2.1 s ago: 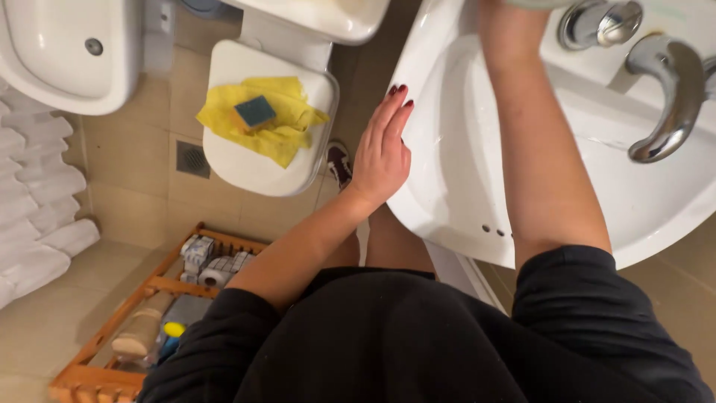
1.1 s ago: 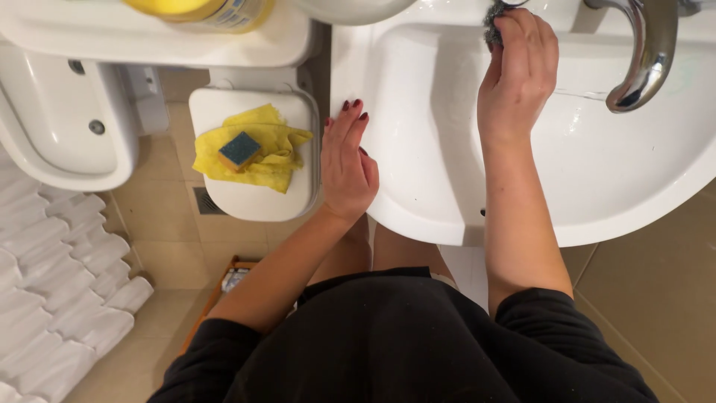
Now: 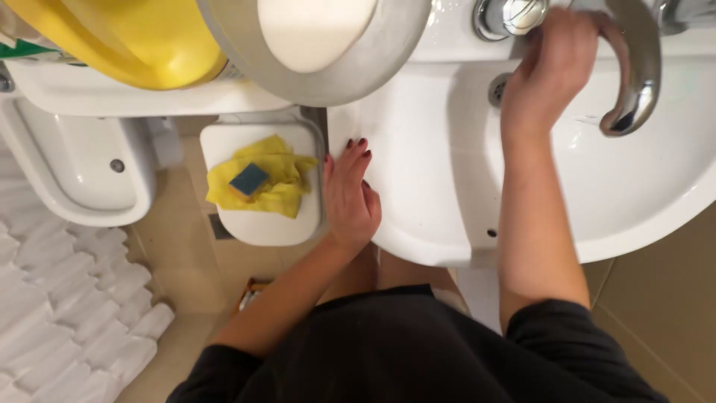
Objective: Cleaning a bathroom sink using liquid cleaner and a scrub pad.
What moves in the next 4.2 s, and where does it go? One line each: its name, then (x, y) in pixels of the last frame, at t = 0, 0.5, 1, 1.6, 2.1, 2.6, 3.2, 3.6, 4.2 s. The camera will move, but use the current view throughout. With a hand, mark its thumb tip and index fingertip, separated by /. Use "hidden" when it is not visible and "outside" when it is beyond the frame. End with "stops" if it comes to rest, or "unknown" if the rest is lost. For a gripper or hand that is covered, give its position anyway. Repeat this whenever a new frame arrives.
steel wool scrub pad: (535, 38) (496, 30) (444, 68) outside outside outside outside hidden hidden
left hand: (356, 169)/(362, 139) (354, 165)/(359, 134) (438, 80)/(431, 36) outside outside outside outside unknown
right hand: (543, 41)/(539, 3) (500, 41)/(496, 23) (460, 107)/(459, 68) (582, 150)/(572, 142) (585, 135)/(578, 129) (568, 147)/(560, 140) (569, 156)/(562, 149) stops

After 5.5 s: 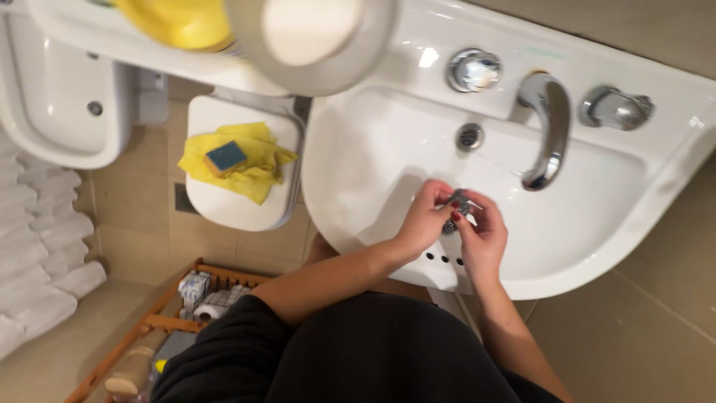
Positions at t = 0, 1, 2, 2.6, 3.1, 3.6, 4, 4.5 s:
steel wool scrub pad: (455, 209) (508, 96) (547, 66) (482, 186) (484, 154) (625, 128) (652, 122) (664, 117)
left hand: (454, 205)/(449, 187) (466, 164)/(473, 150) (452, 160)/(455, 141) (478, 168)/(487, 160) (481, 136)/(502, 129) (501, 139)/(522, 135) (501, 139)/(520, 138) (485, 148)/(504, 152)
right hand: (461, 216)/(472, 194) (529, 84)/(510, 82) (567, 72)/(552, 59) (499, 177)/(495, 170) (489, 175)/(495, 160) (645, 128)/(654, 108) (640, 136)/(645, 132) (660, 135)/(667, 114)

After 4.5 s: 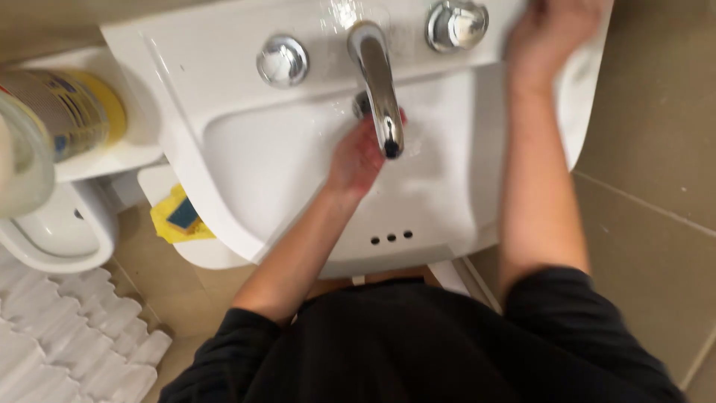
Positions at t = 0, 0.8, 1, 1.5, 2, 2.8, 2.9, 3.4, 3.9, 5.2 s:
steel wool scrub pad: (535, 9) (552, 51) (556, 61) (567, 89) (436, 230) (471, 157) (475, 148) (495, 107) (450, 139) hidden
left hand: (374, 126)/(398, 119) (367, 128)/(380, 113) (369, 129)/(381, 113) (347, 155)/(356, 135) (316, 222)/(319, 199) (301, 227)/(298, 212) (297, 228)/(296, 216) (294, 221)/(293, 210) (293, 215)/(293, 205) (290, 224)/(293, 209)
right hand: (543, 29)/(534, 5) outside (613, 56)/(620, 32) (609, 116)/(587, 104) (463, 233)/(447, 222) (447, 107)/(445, 106) (456, 119)/(456, 116) (489, 142)/(485, 138) (475, 130)/(475, 132) (533, 78)/(528, 66)

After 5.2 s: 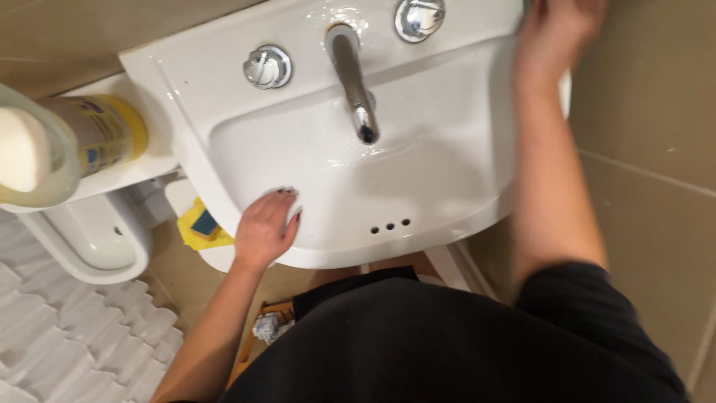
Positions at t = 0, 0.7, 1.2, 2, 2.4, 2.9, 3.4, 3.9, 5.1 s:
steel wool scrub pad: hidden outside outside outside (392, 47) (400, 17) (408, 50) (394, 25) (373, 124)
left hand: (293, 212)/(294, 197) (295, 220)/(286, 219) (296, 220)/(284, 223) (295, 219)/(280, 225) (292, 216)/(277, 221) (291, 217)/(281, 222) (285, 218)/(275, 224) (285, 214)/(277, 219) (290, 212)/(282, 218)
right hand: (509, 55)/(502, 43) outside outside outside (398, 6)/(401, 8) (401, 14)/(407, 22) (406, 22)/(402, 27) outside/(413, 6) (385, 121)/(374, 107)

